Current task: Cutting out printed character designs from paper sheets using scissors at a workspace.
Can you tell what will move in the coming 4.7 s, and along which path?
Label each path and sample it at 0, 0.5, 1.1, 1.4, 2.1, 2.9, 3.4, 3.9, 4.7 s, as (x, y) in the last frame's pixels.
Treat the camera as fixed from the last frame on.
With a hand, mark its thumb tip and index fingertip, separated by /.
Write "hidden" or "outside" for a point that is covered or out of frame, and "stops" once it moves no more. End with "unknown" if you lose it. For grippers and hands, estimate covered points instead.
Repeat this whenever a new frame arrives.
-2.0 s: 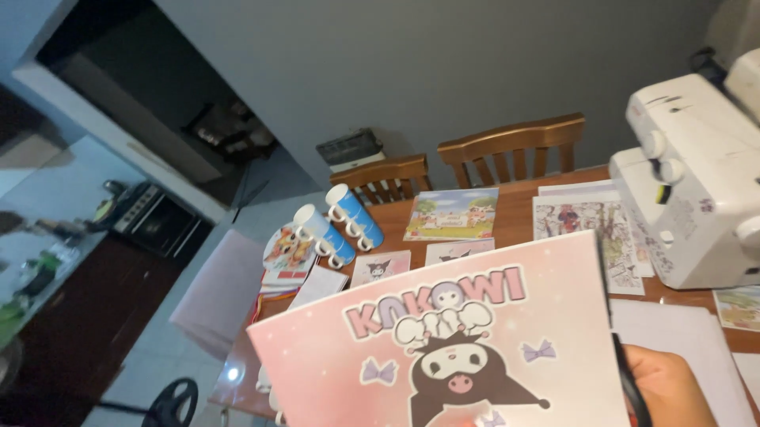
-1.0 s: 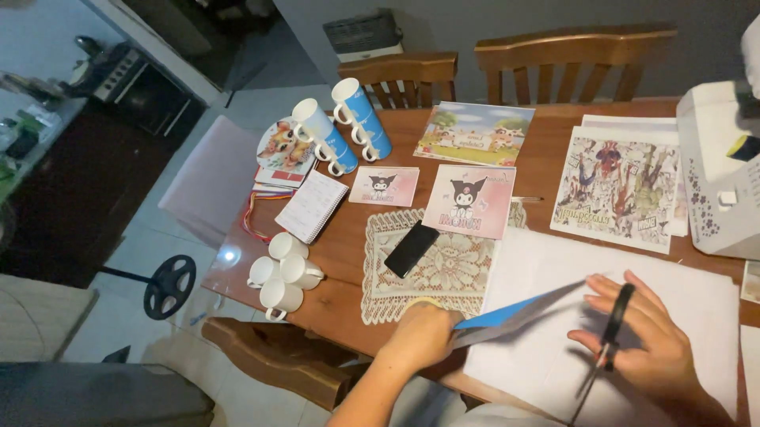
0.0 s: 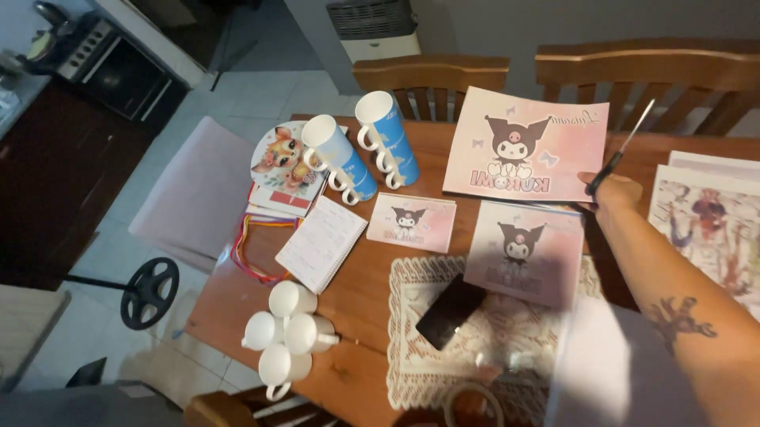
black scissors with red accents: (615, 160) (615, 164) outside (680, 391) outside outside hidden hidden outside
thin paper trimmings: hidden hidden hidden (672, 411) (678, 421) outside outside hidden hidden
left hand: (274, 383)/(272, 392) (429, 422)/(431, 407) outside/(584, 393) (563, 422)/(566, 408) outside outside outside outside (655, 325)/(655, 321)
right hand: (577, 175)/(600, 177) (600, 173)/(612, 189) outside (718, 425)/(715, 404) outside outside unknown

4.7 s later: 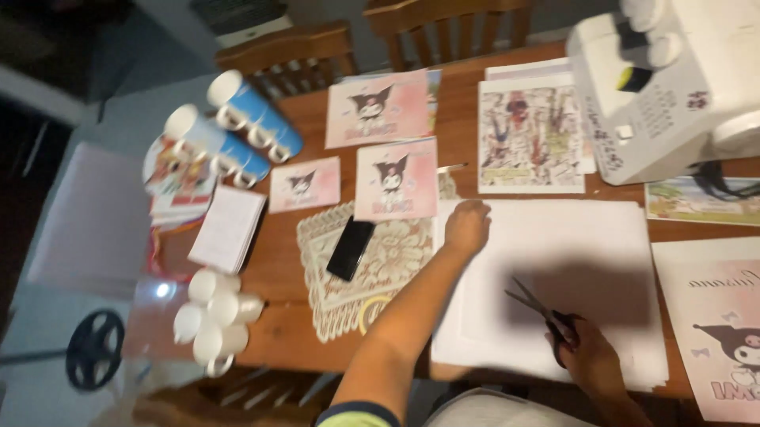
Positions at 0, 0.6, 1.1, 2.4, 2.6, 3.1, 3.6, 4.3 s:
black scissors with red accents: (550, 318) (556, 301) (556, 303) (581, 297) (566, 305) (574, 328) (570, 295) (584, 340)
large Marvel superhero print: (530, 136) (530, 136) (527, 131) (508, 264) (494, 267) (400, 217) (420, 209) (363, 285)
left hand: (485, 221)/(486, 218) (511, 189)/(514, 177) (479, 173)/(491, 175) (486, 315)/(479, 317) (466, 309)/(461, 308) (352, 326)/(348, 308) (334, 370)/(326, 339) outside/(271, 412)
right hand: (551, 337)/(560, 324) (552, 322)/(570, 316) (552, 324)/(568, 316) (542, 311)/(553, 311) (542, 330)/(547, 328) (574, 361)/(568, 365) (568, 343)/(555, 334) (586, 401)/(575, 384)

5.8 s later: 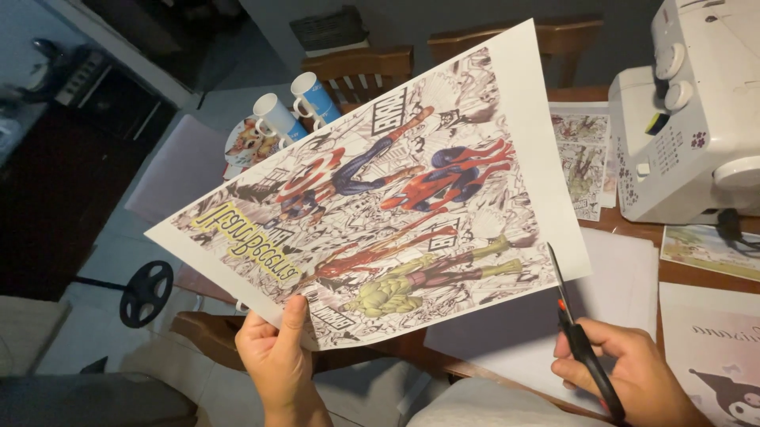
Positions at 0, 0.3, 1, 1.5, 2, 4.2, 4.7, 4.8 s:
black scissors with red accents: (566, 314) (558, 315) (558, 299) (576, 281) (597, 289) (617, 280) (548, 273) (544, 272)
large Marvel superhero print: (386, 213) (389, 214) (410, 224) (431, 192) (444, 207) (475, 255) (474, 265) (468, 269)
left hand: (298, 298)/(287, 281) (297, 301)/(280, 281) (319, 288)/(310, 311) (331, 256)/(324, 277) (346, 269)/(328, 278) (384, 272)/(375, 265) (421, 274)/(423, 267) (414, 276)/(416, 270)
right hand: (555, 364)/(563, 365) (546, 365)/(561, 370) (536, 324)/(558, 333) (549, 300)/(569, 315) (569, 307)/(556, 296) (568, 292)/(564, 265) (533, 285)/(532, 301) (531, 288)/(534, 304)

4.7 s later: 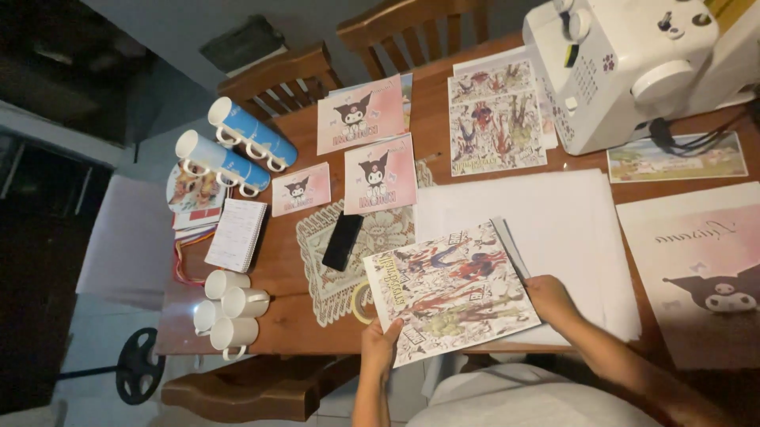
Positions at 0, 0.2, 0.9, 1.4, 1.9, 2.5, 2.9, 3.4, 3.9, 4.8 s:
black scissors with red accents: (520, 270) (516, 272) (445, 230) (712, 258) (533, 287) (351, 316) (277, 422) outside outside outside
large Marvel superhero print: (449, 291) (445, 295) (440, 300) (596, 175) (563, 228) (259, 395) outside outside outside outside
wide white paper offcut: hidden hidden hidden (484, 262) (444, 304) hidden hidden hidden hidden hidden
left hand: (401, 320)/(401, 312) (396, 324)/(397, 316) (385, 300)/(382, 273) (528, 269)/(504, 271) (458, 311)/(450, 327) outside/(344, 407) outside outside outside outside
right hand: (511, 289)/(518, 304) (511, 292)/(520, 307) (446, 258)/(447, 241) (663, 249)/(675, 240) (677, 261)/(672, 244) (320, 361)/(320, 335) outside outside outside outside

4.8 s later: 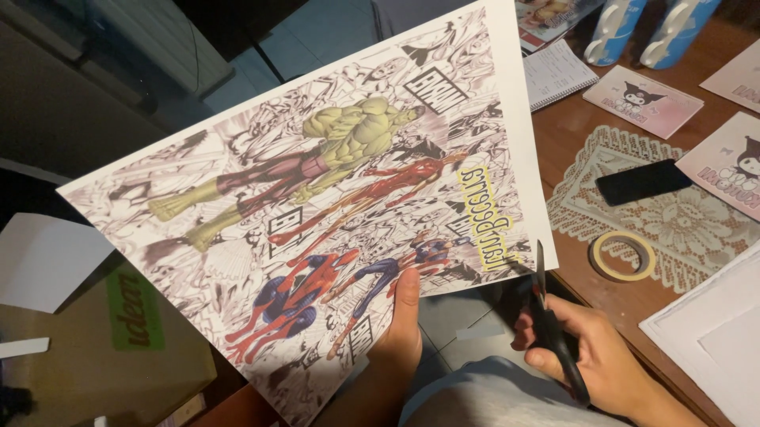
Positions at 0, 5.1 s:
black scissors with red accents: (540, 302) (418, 305)
large Marvel superhero print: (327, 202) (303, 314)
left hand: (411, 269)/(388, 249) (348, 343)/(366, 350)
right hand: (524, 354)/(526, 334) (426, 311)/(427, 312)

